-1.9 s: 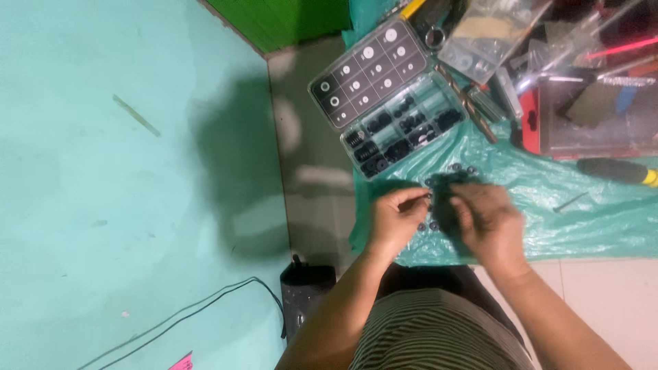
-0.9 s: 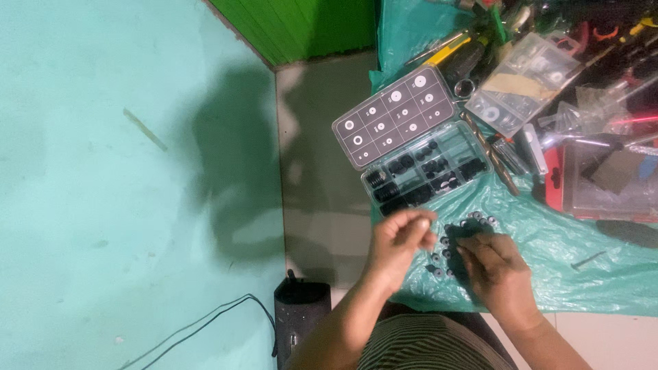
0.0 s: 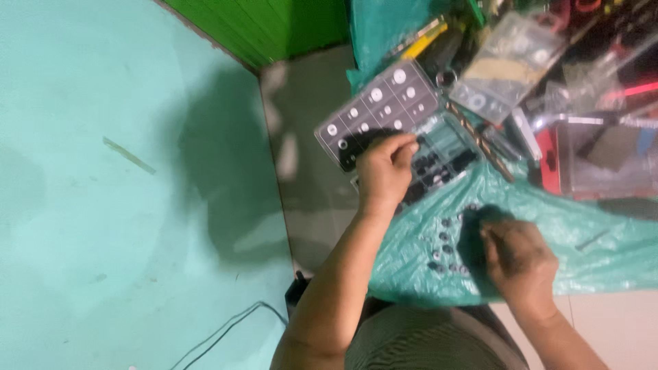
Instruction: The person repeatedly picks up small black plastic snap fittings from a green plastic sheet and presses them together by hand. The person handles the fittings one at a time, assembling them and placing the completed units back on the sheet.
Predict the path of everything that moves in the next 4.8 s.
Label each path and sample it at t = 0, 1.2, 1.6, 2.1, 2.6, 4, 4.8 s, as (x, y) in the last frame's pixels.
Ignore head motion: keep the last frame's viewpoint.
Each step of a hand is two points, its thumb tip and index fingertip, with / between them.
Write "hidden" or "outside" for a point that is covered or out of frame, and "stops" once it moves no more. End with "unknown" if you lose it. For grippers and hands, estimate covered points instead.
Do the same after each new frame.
small black ring fitting: hidden (443, 245) (442, 247) (462, 265) (433, 189) hidden hidden
small black ring fitting: (464, 270) (472, 274) (473, 257) (470, 265) (439, 191) hidden hidden
small black ring fitting: hidden hidden hidden hidden hidden (450, 241) (482, 231)
left hand: (414, 140)/(412, 130) (440, 245)/(441, 240) (435, 245)/(441, 241) (451, 269)/(455, 255) (430, 196)/(434, 190) (441, 240)/(438, 217) (461, 231)/(464, 217)
right hand: (489, 232)/(489, 222) (473, 277)/(473, 265) (475, 264)/(475, 252) (475, 273)/(477, 259) (443, 203)/(447, 192) (460, 255)/(459, 236) (500, 243)/(495, 230)

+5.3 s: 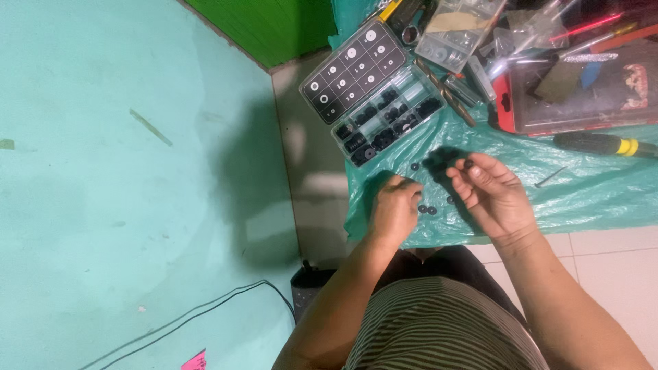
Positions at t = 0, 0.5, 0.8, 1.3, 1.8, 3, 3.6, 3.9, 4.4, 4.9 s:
small black ring fitting: (468, 163) (455, 167) (460, 163) (451, 158) (403, 99) hidden hidden hidden hidden hidden
small black ring fitting: hidden (442, 167) (447, 162) (438, 156) (397, 101) hidden hidden hidden hidden hidden
small black ring fitting: hidden hidden hidden hidden hidden (444, 176) (444, 176) (447, 173) (451, 163) (464, 156)
left hand: (418, 196)/(420, 187) (433, 171)/(437, 164) (439, 167)/(444, 159) (435, 161)/(436, 153) (393, 110)/(390, 106) (423, 169)/(420, 163) (439, 180)/(438, 169) (438, 177)/(437, 169) (442, 171)/(444, 168) (409, 202)/(413, 191)
right hand: (475, 170)/(473, 159) (464, 173)/(459, 160) (468, 168)/(462, 156) (459, 162)/(452, 150) (409, 105)/(408, 97) (458, 176)/(463, 162) (454, 183)/(455, 166) (457, 179)/(459, 162) (457, 169)/(459, 155) (477, 155)/(462, 154)

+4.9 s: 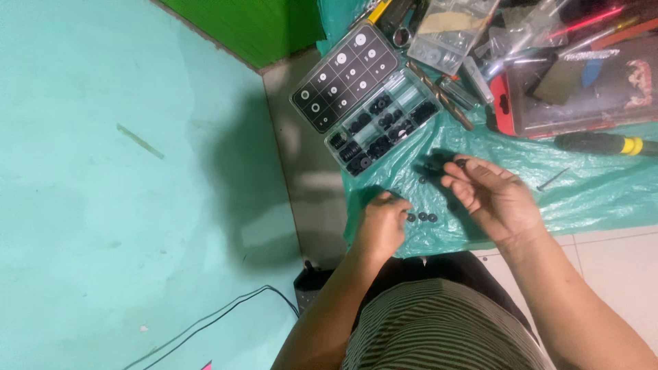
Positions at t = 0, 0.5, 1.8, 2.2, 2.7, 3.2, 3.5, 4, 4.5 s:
small black ring fitting: (461, 163) (457, 162) (394, 100) hidden hidden hidden hidden hidden hidden
small black ring fitting: hidden (440, 163) (386, 101) hidden hidden hidden hidden hidden hidden
left hand: (407, 211)/(410, 200) (436, 169)/(439, 154) (384, 109)/(381, 97) (378, 108)/(373, 96) (438, 168)/(440, 154) (441, 178)/(443, 169) (453, 188)/(454, 175) (420, 187)/(419, 167) (425, 187)/(420, 177)
right hand: (474, 163)/(459, 162) (470, 163)/(452, 161) (399, 97)/(396, 98) (448, 93)/(444, 91) (468, 166)/(472, 153) (475, 173)/(477, 160) (465, 192)/(467, 175) (457, 195)/(459, 178) (464, 192)/(465, 173)

